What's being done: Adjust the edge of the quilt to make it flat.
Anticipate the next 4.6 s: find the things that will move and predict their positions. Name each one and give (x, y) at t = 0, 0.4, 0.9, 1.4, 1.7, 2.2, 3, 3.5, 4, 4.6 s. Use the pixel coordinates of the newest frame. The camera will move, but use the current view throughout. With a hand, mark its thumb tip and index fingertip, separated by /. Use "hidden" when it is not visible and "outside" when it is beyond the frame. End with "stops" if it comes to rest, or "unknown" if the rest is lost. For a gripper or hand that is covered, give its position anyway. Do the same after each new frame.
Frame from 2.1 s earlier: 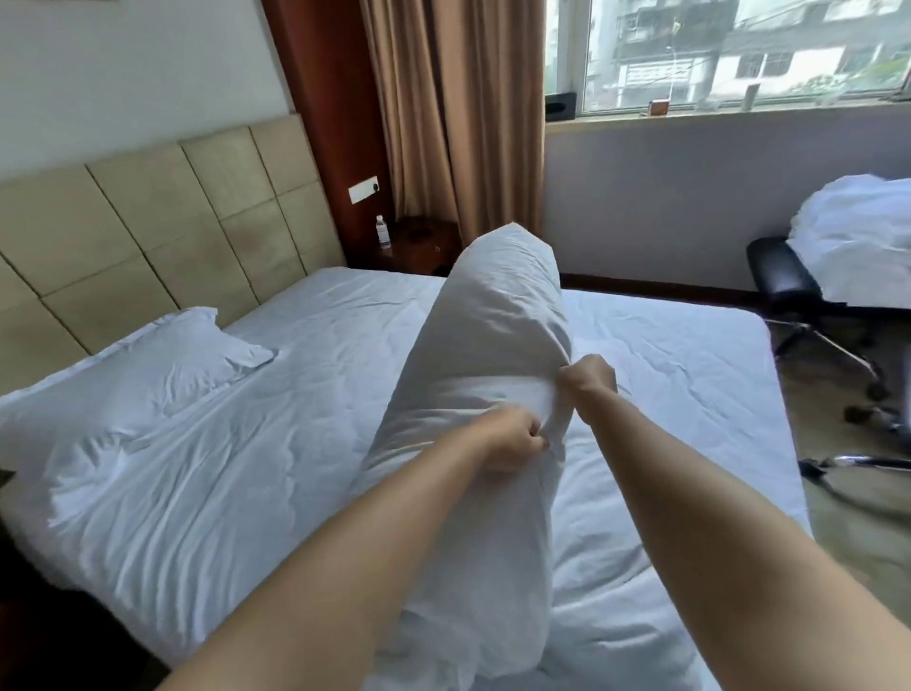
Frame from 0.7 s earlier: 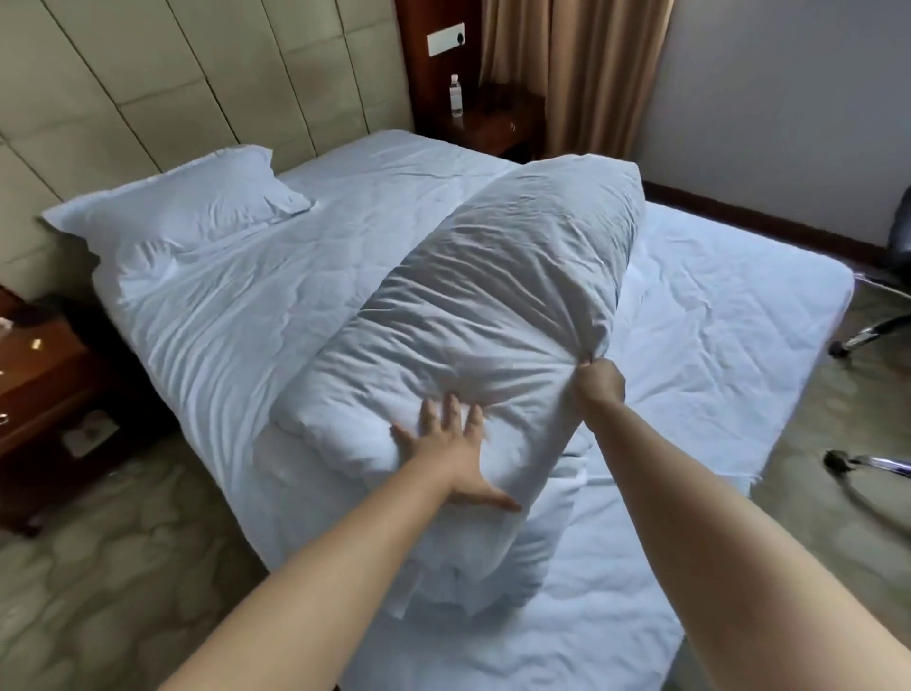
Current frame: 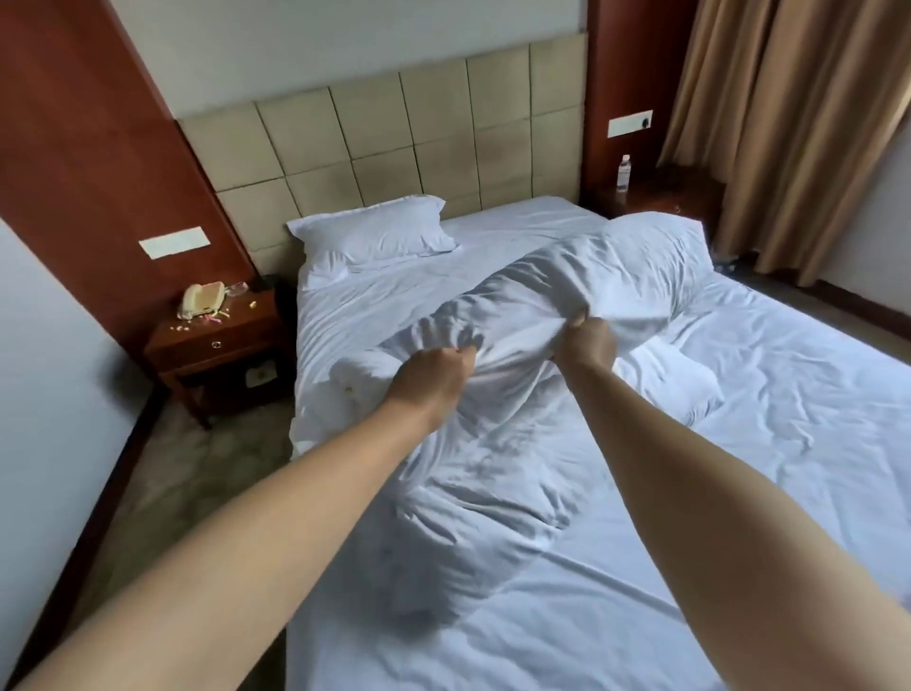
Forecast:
white folded quilt: (505, 378) (541, 413) (509, 403) (526, 377) (536, 380) (534, 398) (516, 414) (528, 391) (529, 399) (527, 402)
left hand: (447, 361)/(462, 352) (507, 542)/(504, 534) (493, 474)/(491, 438) (498, 376)/(494, 377) (520, 354)/(509, 366) (529, 400)/(495, 387) (534, 399)/(506, 394) (568, 352)/(543, 334) (558, 382)/(538, 362) (590, 387)/(573, 372)
right hand: (580, 314)/(572, 336) (619, 520)/(609, 528) (575, 422)/(576, 430) (558, 359)/(549, 348) (548, 322)/(539, 318) (554, 383)/(542, 355) (555, 383)/(544, 368) (596, 345)/(597, 317) (585, 374)/(587, 351) (627, 382)/(632, 360)

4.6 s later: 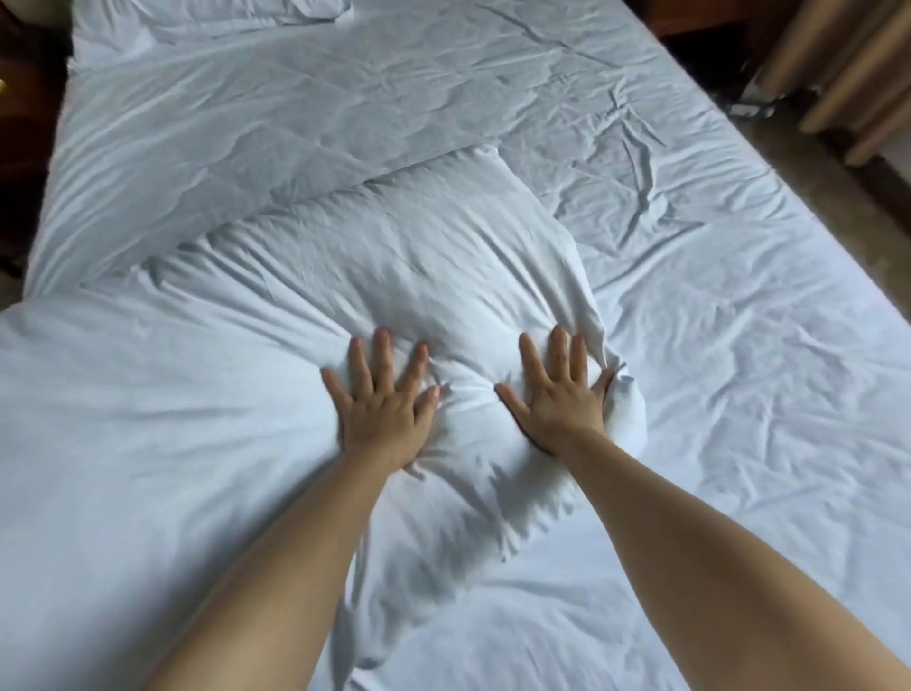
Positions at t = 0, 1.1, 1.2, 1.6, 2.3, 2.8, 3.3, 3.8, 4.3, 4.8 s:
white folded quilt: (306, 413) (126, 610) (71, 672) (146, 531) (38, 569) outside outside (74, 483) outside outside
left hand: (433, 388)/(417, 346) outside outside outside outside outside outside outside/(40, 319) outside outside
right hand: (500, 384)/(527, 334) outside outside outside outside/(17, 631) outside outside outside outside outside

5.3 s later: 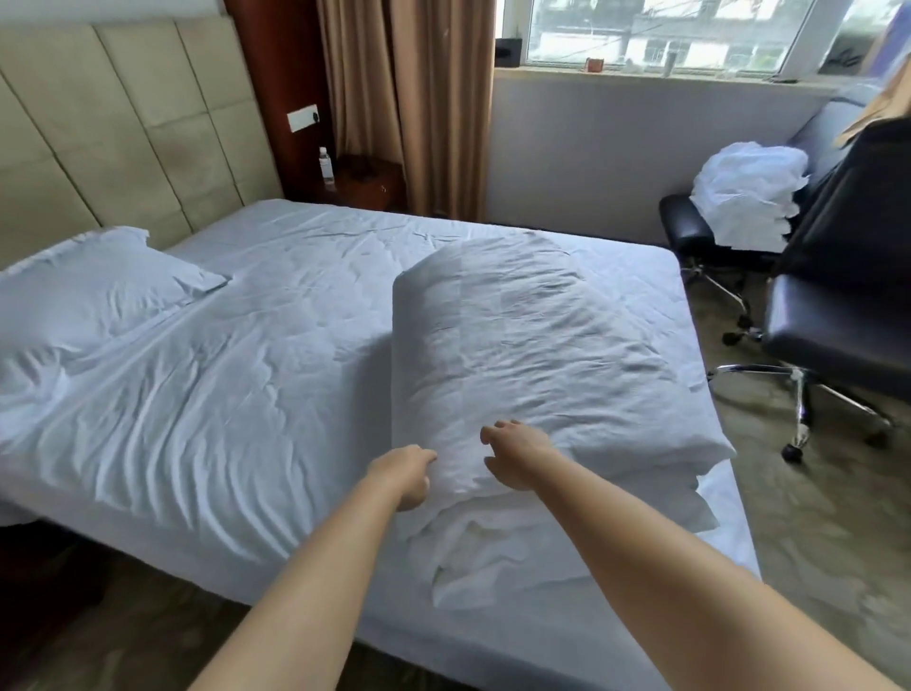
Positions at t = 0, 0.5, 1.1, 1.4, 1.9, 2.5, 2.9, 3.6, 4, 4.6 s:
white folded quilt: (541, 399) (531, 392) (552, 375) (536, 379) (528, 345) (500, 342) (494, 359) (493, 365) (509, 368) (519, 380)
left hand: (419, 472)/(435, 453) (469, 397)/(484, 381) (557, 373)/(550, 348) (546, 412)/(535, 400) (528, 299)/(517, 284) (484, 277)/(480, 264) (484, 293)/(479, 285) (487, 296)/(481, 284) (495, 319)/(487, 308) (501, 355)/(491, 348)
right hand: (488, 451)/(487, 436) (532, 417)/(533, 396) (593, 376)/(603, 356) (583, 398)/(588, 387) (549, 314)/(556, 300) (511, 273)/(519, 259) (506, 293)/(512, 288) (513, 298)/(520, 287) (529, 324)/(533, 312) (540, 345)/(542, 333)

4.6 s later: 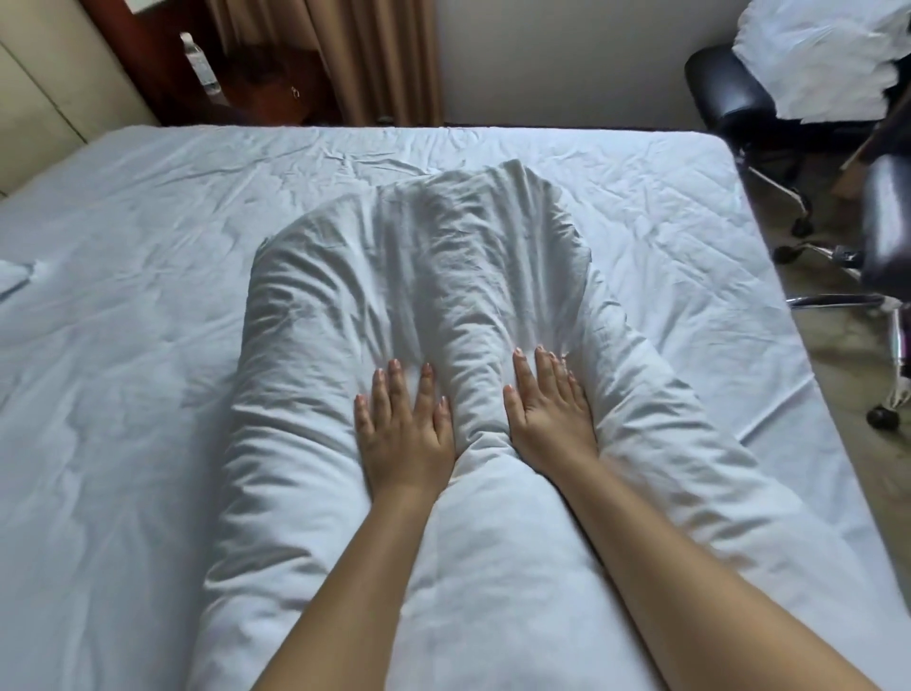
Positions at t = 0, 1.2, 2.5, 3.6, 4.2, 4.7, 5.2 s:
white folded quilt: (477, 456) (496, 541) (457, 527) (168, 629) (129, 640) (92, 603) (202, 583)
left hand: (438, 407)/(424, 382) outside (268, 549)/(266, 571) outside/(37, 577) outside/(12, 567) outside (28, 605)/(35, 623)
right hand: (511, 390)/(519, 345) outside/(567, 663) outside/(338, 575) outside/(12, 588) outside outside outside

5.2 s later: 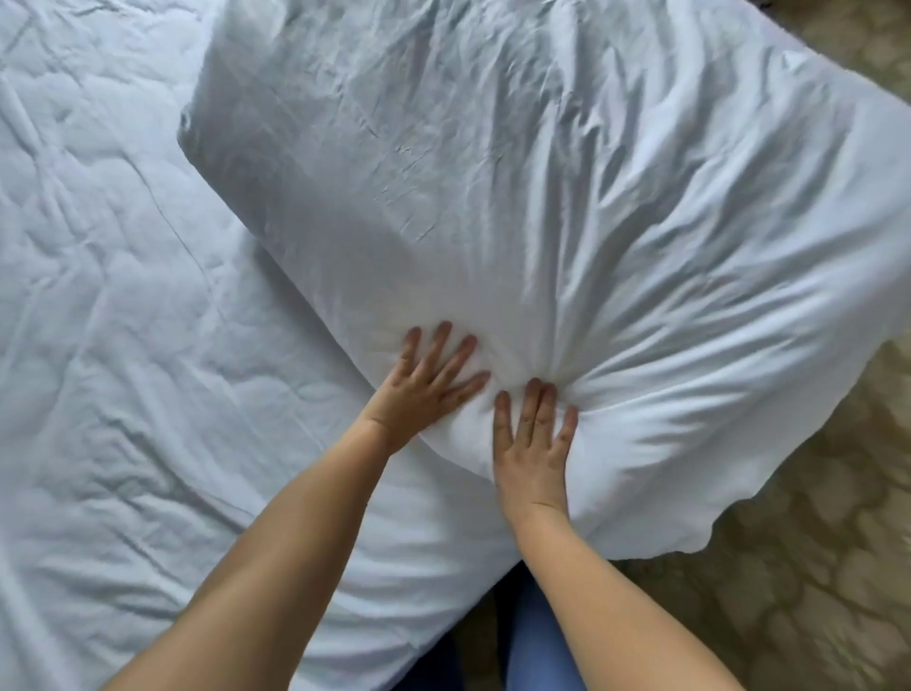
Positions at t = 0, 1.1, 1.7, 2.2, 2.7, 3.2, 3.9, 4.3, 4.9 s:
white folded quilt: (555, 228) (535, 335) (472, 356) (291, 417) (264, 419) (213, 432) (166, 388) stops
left hand: (454, 378)/(484, 359) (210, 523)/(202, 538) outside outside outside outside outside outside outside
right hand: (515, 451)/(516, 399) (291, 603)/(297, 579) outside/(69, 663) outside outside outside outside outside outside

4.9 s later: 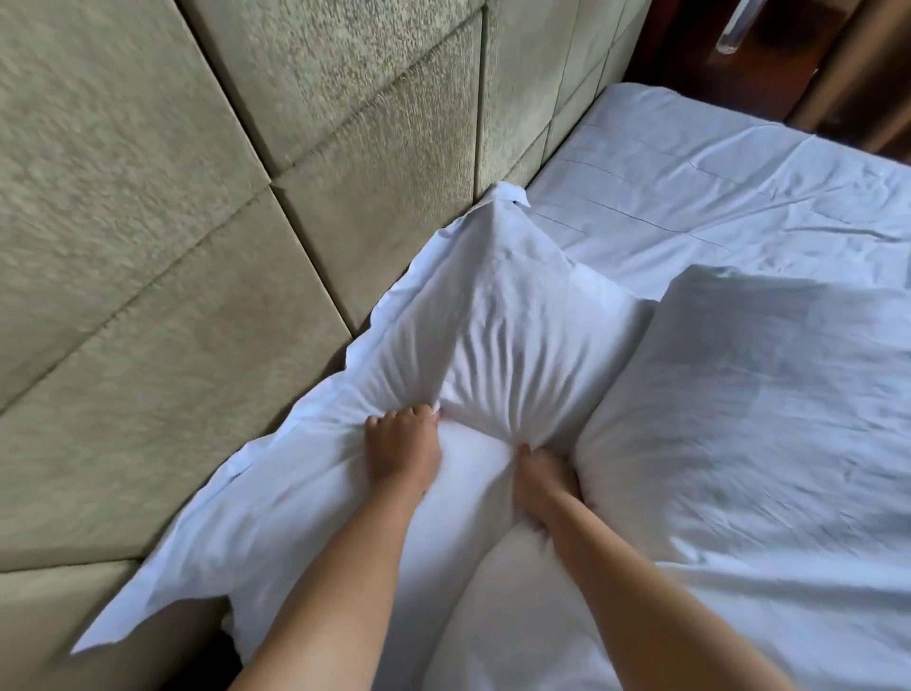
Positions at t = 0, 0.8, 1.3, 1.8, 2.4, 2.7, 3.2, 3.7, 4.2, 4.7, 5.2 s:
white pillow: (406, 435) (341, 264) (547, 348) (609, 474) (612, 484) (627, 491) (656, 475) (613, 499) (592, 514) (599, 493) (612, 497)
right hand: (532, 443)/(533, 467) outside unknown

